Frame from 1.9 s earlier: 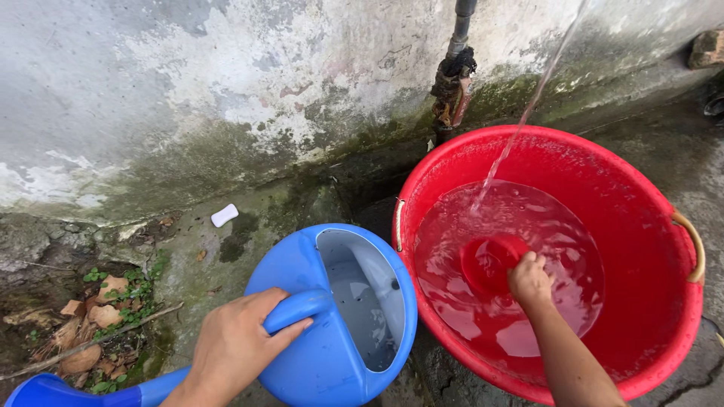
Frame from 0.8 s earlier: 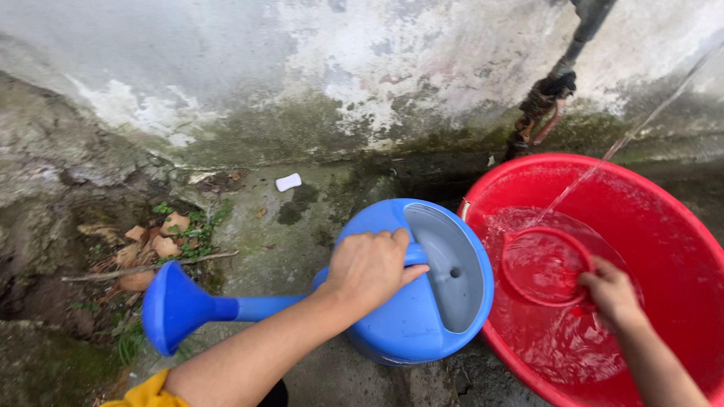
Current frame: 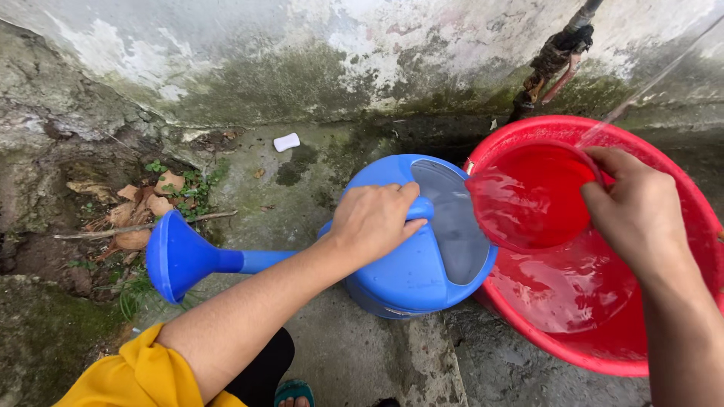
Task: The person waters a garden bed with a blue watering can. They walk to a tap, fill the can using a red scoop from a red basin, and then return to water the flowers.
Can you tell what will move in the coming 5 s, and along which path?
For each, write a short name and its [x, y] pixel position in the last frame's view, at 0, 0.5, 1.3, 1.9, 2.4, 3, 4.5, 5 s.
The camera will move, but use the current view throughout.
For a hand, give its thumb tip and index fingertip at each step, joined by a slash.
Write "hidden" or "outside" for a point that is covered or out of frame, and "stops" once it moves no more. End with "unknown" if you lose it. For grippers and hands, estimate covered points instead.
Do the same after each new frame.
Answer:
red plastic scoop: [534, 197] [523, 189] [515, 157] [488, 159] [568, 225] [537, 272] [550, 193] [537, 198]
right hand: [592, 185]/[593, 154] [570, 172]/[562, 141] [503, 196]/[483, 165] [511, 227]/[530, 196] [581, 225]/[601, 213] [561, 281]/[561, 278] [607, 211]/[614, 198] [604, 203]/[611, 194]

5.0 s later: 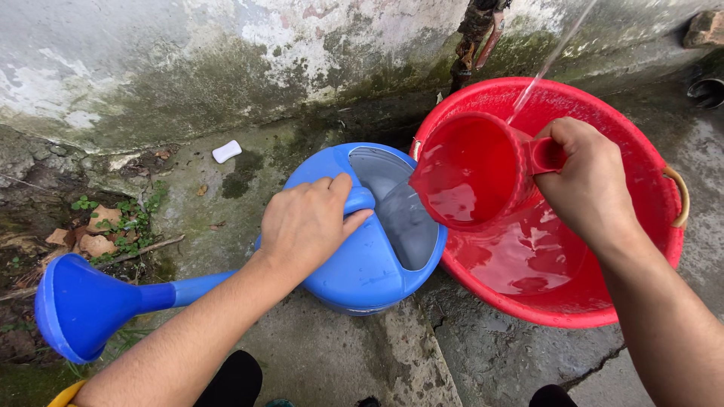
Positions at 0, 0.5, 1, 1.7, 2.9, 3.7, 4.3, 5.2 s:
red plastic scoop: [475, 171] [464, 176] [465, 178] [479, 126] [468, 210] [469, 156] [471, 156] [455, 146]
right hand: [539, 164]/[543, 154] [514, 171]/[509, 145] [508, 219]/[496, 191] [489, 210]/[501, 208] [499, 229]/[497, 220] [503, 214]/[527, 179] [494, 224]/[522, 191] [470, 222]/[476, 219]

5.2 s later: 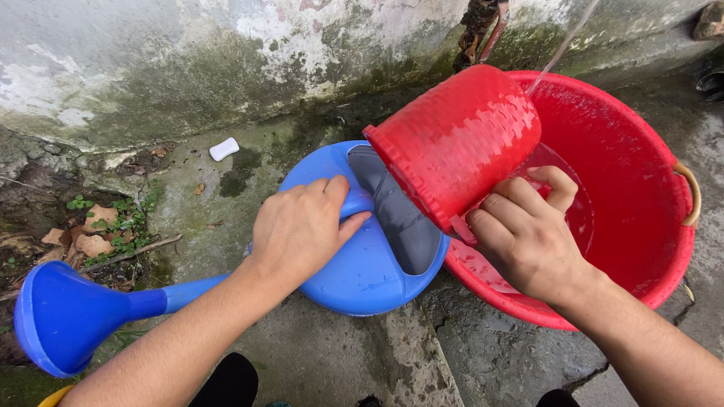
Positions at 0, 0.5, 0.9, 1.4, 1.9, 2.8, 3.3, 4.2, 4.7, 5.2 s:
red plastic scoop: [458, 145] [528, 147] [590, 230] [474, 249] [496, 184] [473, 178] [461, 163] [527, 187] [504, 248] [485, 173]
right hand: [474, 225]/[481, 223] [510, 183]/[531, 171] [570, 238]/[568, 238] [503, 244]/[508, 250] [552, 184]/[545, 191] [518, 166]/[530, 175] [453, 202]/[482, 217] [519, 186]/[532, 201] [487, 241]/[496, 246] [543, 168]/[528, 185]

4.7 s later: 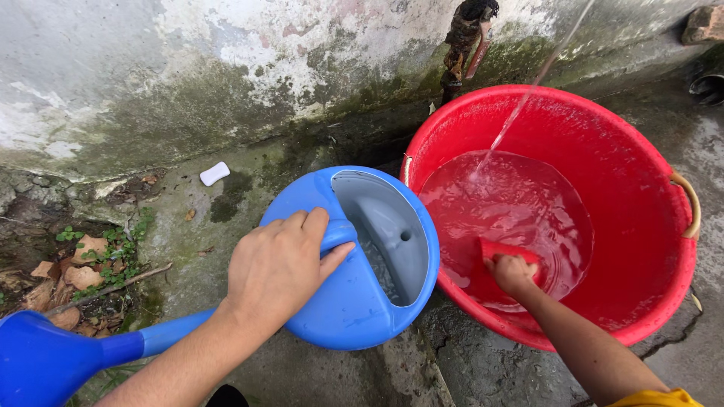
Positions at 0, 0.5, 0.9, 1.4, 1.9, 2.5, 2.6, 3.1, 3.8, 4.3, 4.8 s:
red plastic scoop: [503, 266] [478, 193] [467, 168] [452, 180] [451, 180] [433, 184] [464, 155] [549, 252] [470, 220] [485, 170] [460, 185]
right hand: [485, 259]/[495, 264] [536, 187]/[523, 205] [525, 177]/[530, 186] [482, 204]/[514, 200] [459, 230]/[493, 222] [422, 270]/[465, 269] [449, 241]/[491, 239] [527, 275]/[538, 268] [502, 221]/[499, 228] [547, 173]/[562, 180] [514, 188]/[539, 195]

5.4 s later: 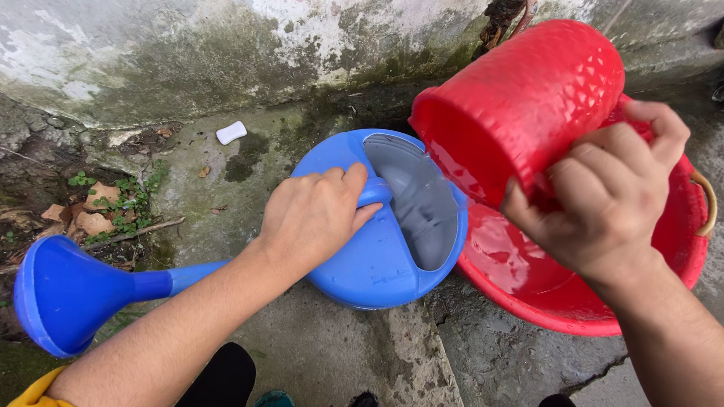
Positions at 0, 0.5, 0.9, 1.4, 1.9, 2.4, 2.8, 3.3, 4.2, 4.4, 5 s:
red plastic scoop: [518, 113] [515, 142] [565, 230] [480, 243] [515, 180] [512, 172] [503, 174] [502, 155] [498, 104] [514, 109] [537, 245]
left hand: [379, 209]/[349, 186] [372, 211]/[346, 187] [373, 211]/[346, 187] [372, 210]/[346, 184] [373, 207]/[344, 184] [374, 207]/[346, 185] [373, 209]/[346, 185] [375, 208]/[347, 183] [371, 207]/[349, 181] [361, 209]/[349, 185] [355, 214]/[344, 187]
right hand: [520, 172]/[566, 188] [517, 151]/[541, 163] [531, 246]/[547, 240] [494, 246]/[497, 258] [558, 190]/[558, 195] [572, 164]/[573, 182] [558, 173]/[572, 185] [557, 151]/[588, 172] [480, 191]/[534, 206] [524, 131]/[551, 154] [523, 253]/[526, 256]

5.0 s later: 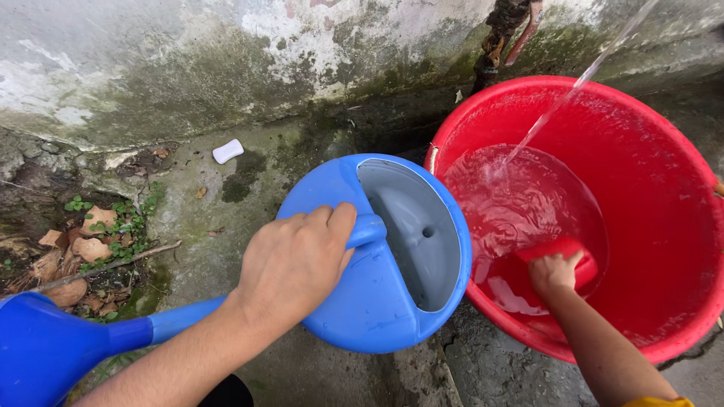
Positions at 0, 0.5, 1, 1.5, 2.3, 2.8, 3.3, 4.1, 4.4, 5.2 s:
red plastic scoop: [552, 262] [489, 234] [536, 169] [496, 173] [478, 184] [470, 186] [468, 189] [459, 185] [454, 186] [443, 191]
right hand: [537, 271]/[540, 273] [507, 241]/[503, 250] [595, 174]/[588, 187] [568, 170]/[580, 199] [528, 188]/[569, 217] [516, 198]/[555, 220] [509, 204]/[550, 231] [470, 232]/[512, 249] [465, 240]/[504, 253] [432, 267]/[468, 278]

